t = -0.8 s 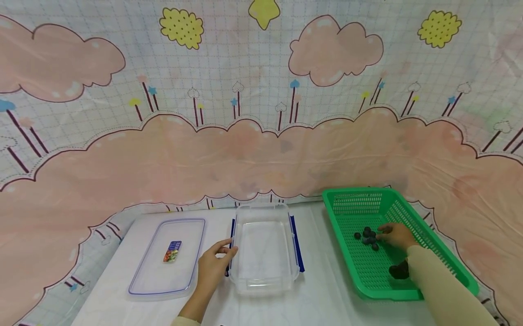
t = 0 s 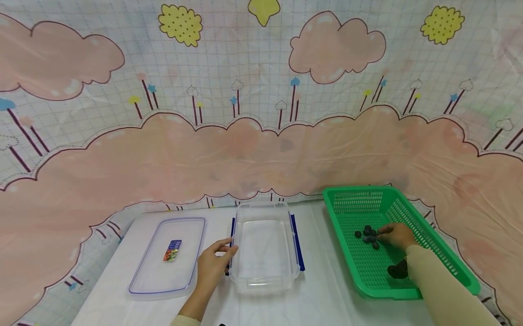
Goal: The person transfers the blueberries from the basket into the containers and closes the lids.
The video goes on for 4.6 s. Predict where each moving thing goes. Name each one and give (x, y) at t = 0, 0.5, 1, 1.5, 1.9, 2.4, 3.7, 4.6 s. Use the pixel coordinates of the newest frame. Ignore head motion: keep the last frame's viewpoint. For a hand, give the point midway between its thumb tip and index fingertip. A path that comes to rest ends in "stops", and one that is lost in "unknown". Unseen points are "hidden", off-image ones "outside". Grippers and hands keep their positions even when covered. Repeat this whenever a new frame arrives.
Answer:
dark blueberry: (378, 235) (379, 233) (379, 229) (372, 229) (363, 229) (354, 226) (323, 224) (302, 226)
right hand: (373, 234) (374, 234) (374, 228) (365, 227) (356, 229) (348, 226) (319, 222) (297, 225)

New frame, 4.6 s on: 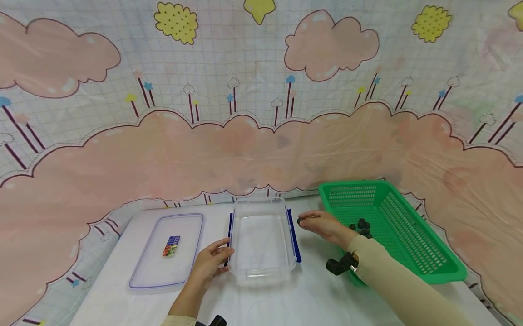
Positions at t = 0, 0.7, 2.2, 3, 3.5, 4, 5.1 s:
dark blueberry: (299, 220) (287, 216) (253, 223) (240, 228) stops
right hand: (293, 219) (282, 214) (248, 226) unknown

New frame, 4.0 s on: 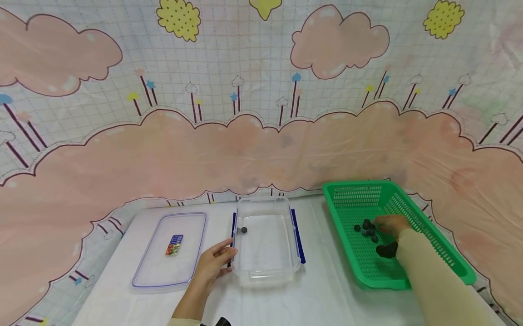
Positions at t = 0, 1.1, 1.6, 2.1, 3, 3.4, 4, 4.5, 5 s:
dark blueberry: (372, 226) (372, 226) (376, 223) (365, 218) (345, 209) (336, 208) (325, 207) (311, 205) (298, 209)

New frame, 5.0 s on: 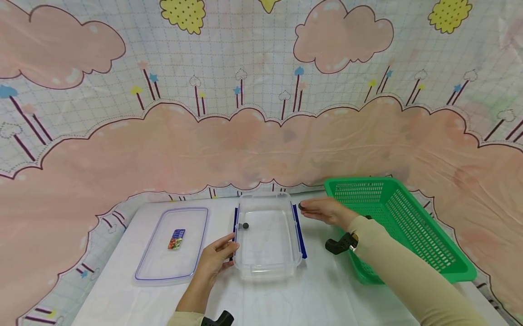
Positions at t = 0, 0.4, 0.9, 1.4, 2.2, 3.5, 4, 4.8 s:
dark blueberry: (301, 206) (290, 209) (278, 209) (268, 208) (261, 220) (261, 225) stops
right hand: (295, 205) (285, 208) (274, 207) (264, 206) (255, 219) (258, 215) (328, 178) (367, 209)

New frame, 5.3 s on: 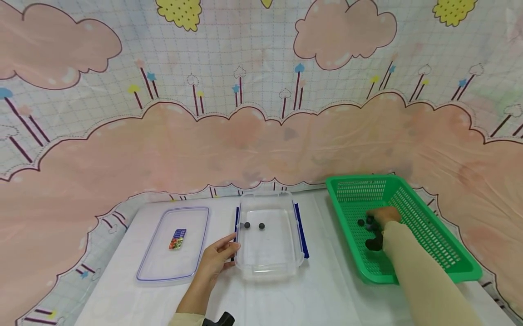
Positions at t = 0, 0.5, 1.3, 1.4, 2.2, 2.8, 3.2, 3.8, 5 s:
dark blueberry: (370, 216) (370, 215) (376, 211) (373, 209) (357, 204) (347, 207) (344, 208) (330, 208) (299, 210)
right hand: (369, 215) (365, 216) (371, 208) (368, 207) (353, 201) (342, 204) (338, 205) (325, 206) (294, 209)

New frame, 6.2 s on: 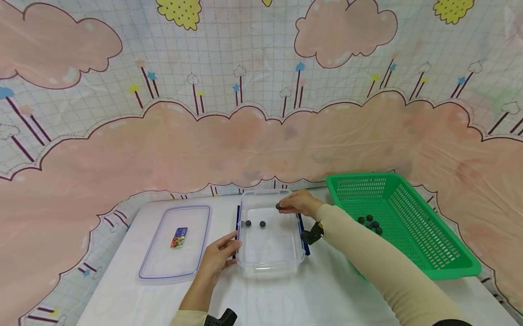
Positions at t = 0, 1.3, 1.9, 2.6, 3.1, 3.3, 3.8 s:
dark blueberry: (279, 206) (266, 220) (266, 214) stops
dark blueberry: (369, 218) (369, 218) (369, 218) (369, 218) (369, 217) (369, 216) (365, 205)
right hand: (274, 204) (264, 218) (338, 173) (363, 214) (360, 216) (363, 214) (359, 202)

